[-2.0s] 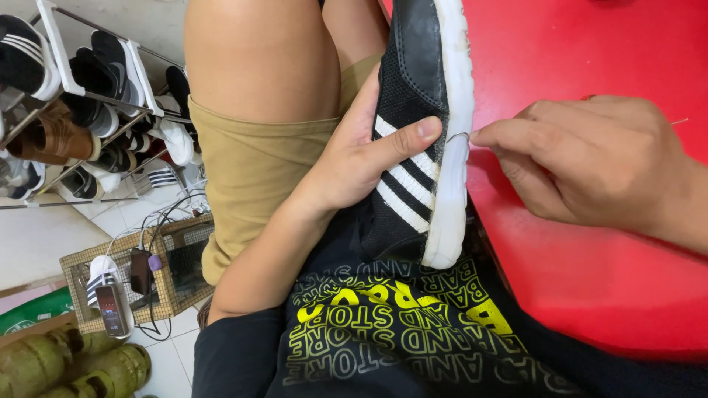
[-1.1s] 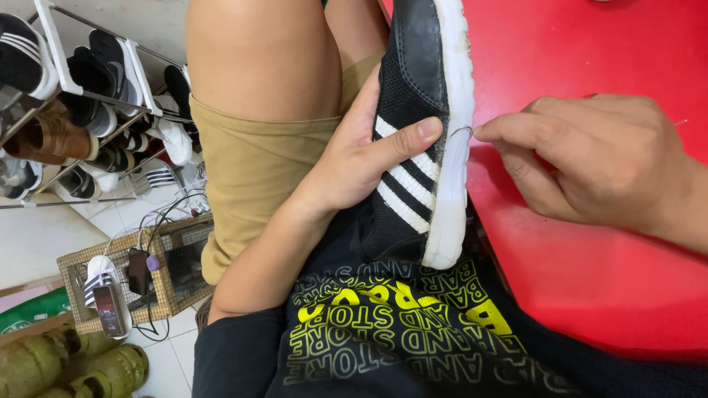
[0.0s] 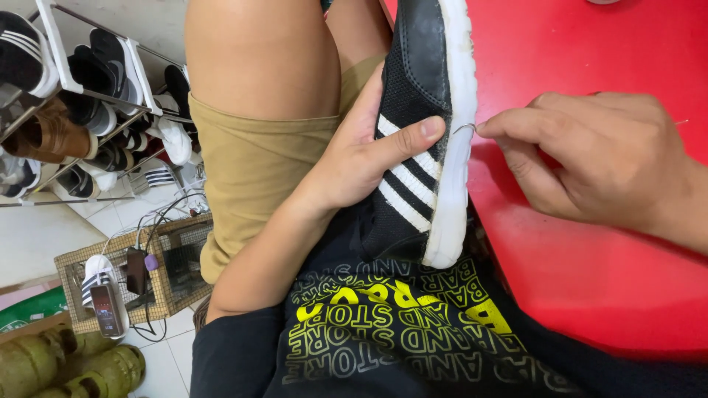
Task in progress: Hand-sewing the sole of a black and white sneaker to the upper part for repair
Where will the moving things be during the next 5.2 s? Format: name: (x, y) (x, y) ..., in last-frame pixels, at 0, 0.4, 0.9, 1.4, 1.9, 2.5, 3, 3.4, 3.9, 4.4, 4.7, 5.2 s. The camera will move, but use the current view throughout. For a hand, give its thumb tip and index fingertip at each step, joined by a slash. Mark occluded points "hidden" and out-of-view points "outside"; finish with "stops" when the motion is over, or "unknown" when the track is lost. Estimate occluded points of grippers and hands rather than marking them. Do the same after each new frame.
black and white striped sneaker: (429, 111) (428, 110) (426, 110) (426, 113) (430, 122) (428, 121) (428, 122) (429, 123) (430, 124) (430, 124) (429, 124) (433, 129)
hooked metal needle tool: (471, 125) (468, 130) (459, 160) (464, 165) (479, 134) (477, 137) (472, 151) (477, 138) (477, 140) (471, 151) (470, 158) (492, 172)
left hand: (435, 125)/(434, 64) (434, 125)/(432, 65) (433, 124)/(429, 58) (433, 127)/(423, 53) (439, 137)/(414, 47) (438, 136)/(416, 49) (438, 136)/(416, 50) (439, 137)/(414, 49) (440, 138)/(416, 49) (439, 137)/(414, 48) (439, 138)/(414, 47) (450, 154)/(391, 57)
right hand: (508, 130)/(491, 125) (504, 132)/(490, 130) (497, 156)/(478, 154) (482, 167)/(464, 134) (517, 130)/(508, 131) (521, 128)/(506, 133) (516, 140)/(497, 144) (520, 130)/(504, 134) (516, 136)/(499, 135) (516, 141)/(493, 144) (516, 145)/(494, 148) (479, 163)/(490, 145)

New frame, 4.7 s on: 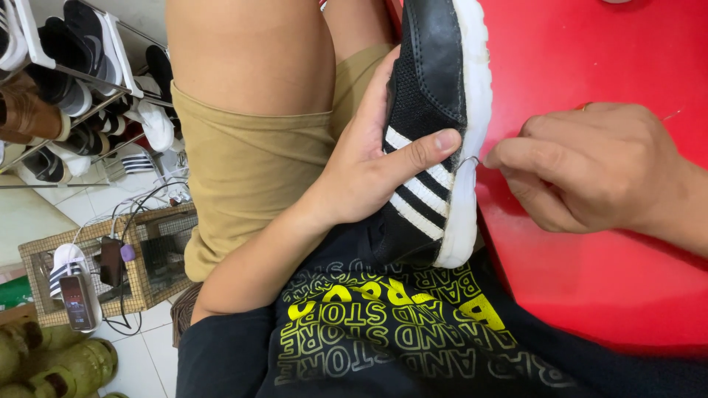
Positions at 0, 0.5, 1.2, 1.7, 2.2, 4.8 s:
black and white striped sneaker: (439, 121) (443, 126) (453, 134) (445, 128) (405, 132) outside
hooked metal needle tool: (476, 158) (498, 173) (501, 188) (501, 165) (501, 168) (486, 154)
left hand: (450, 135)/(426, 40) (461, 153)/(403, 49) (478, 159)/(398, 44) (466, 152)/(395, 47) (418, 158)/(358, 60) outside
right hand: (522, 147)/(500, 149) (485, 163)/(497, 145) (490, 174)/(507, 164) (503, 155)/(512, 151) (496, 155)/(505, 149) (516, 121)/(497, 121)

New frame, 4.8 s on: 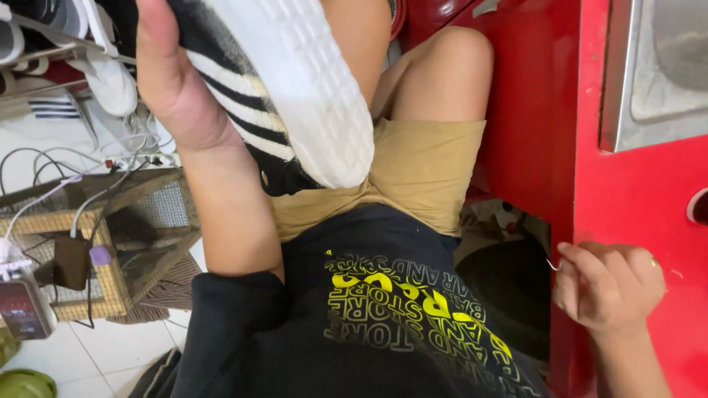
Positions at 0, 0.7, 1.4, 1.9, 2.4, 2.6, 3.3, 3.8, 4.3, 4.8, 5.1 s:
black and white striped sneaker: (277, 77) (244, 99) (366, 216) (422, 173) (499, 100) (517, 93) (576, 30) (562, 33) (563, 28) (588, 40) (587, 40)
hooked metal needle tool: (553, 265) (586, 141) hidden hidden (557, 114) (551, 109) (591, 73) (590, 54) (579, 53) (609, 67) (609, 59)
left hand: (146, 4)/outside (155, 92)/(272, 32) (355, 182)/(393, 159) (440, 115)/(466, 78) (534, 66)/(526, 28) (563, 63)/(542, 24) (604, 15)/outside (583, 36)/outside (578, 27)/outside outside outside
right hand: (580, 251)/(566, 244) (601, 160)/(588, 141) unknown

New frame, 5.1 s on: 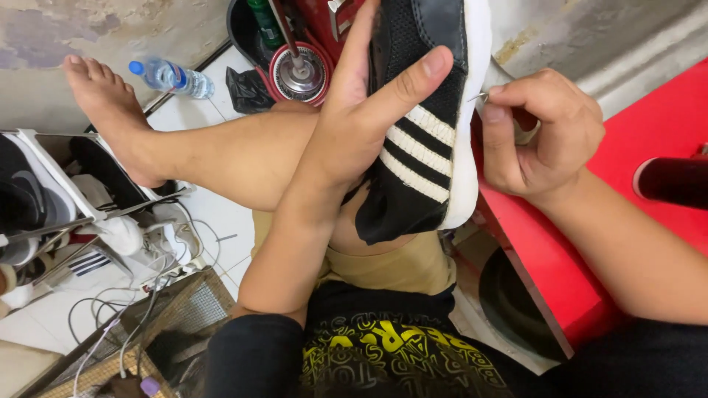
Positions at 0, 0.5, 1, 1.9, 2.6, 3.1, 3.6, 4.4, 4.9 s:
black and white striped sneaker: (431, 108) (436, 87) (430, 85) stops
hooked metal needle tool: (480, 96) (488, 86) (491, 89) (486, 93) (486, 89) (483, 97) (495, 92) (483, 95) (494, 93)
left hand: (443, 58)/outside (433, 42)/outside (431, 50)/outside stops

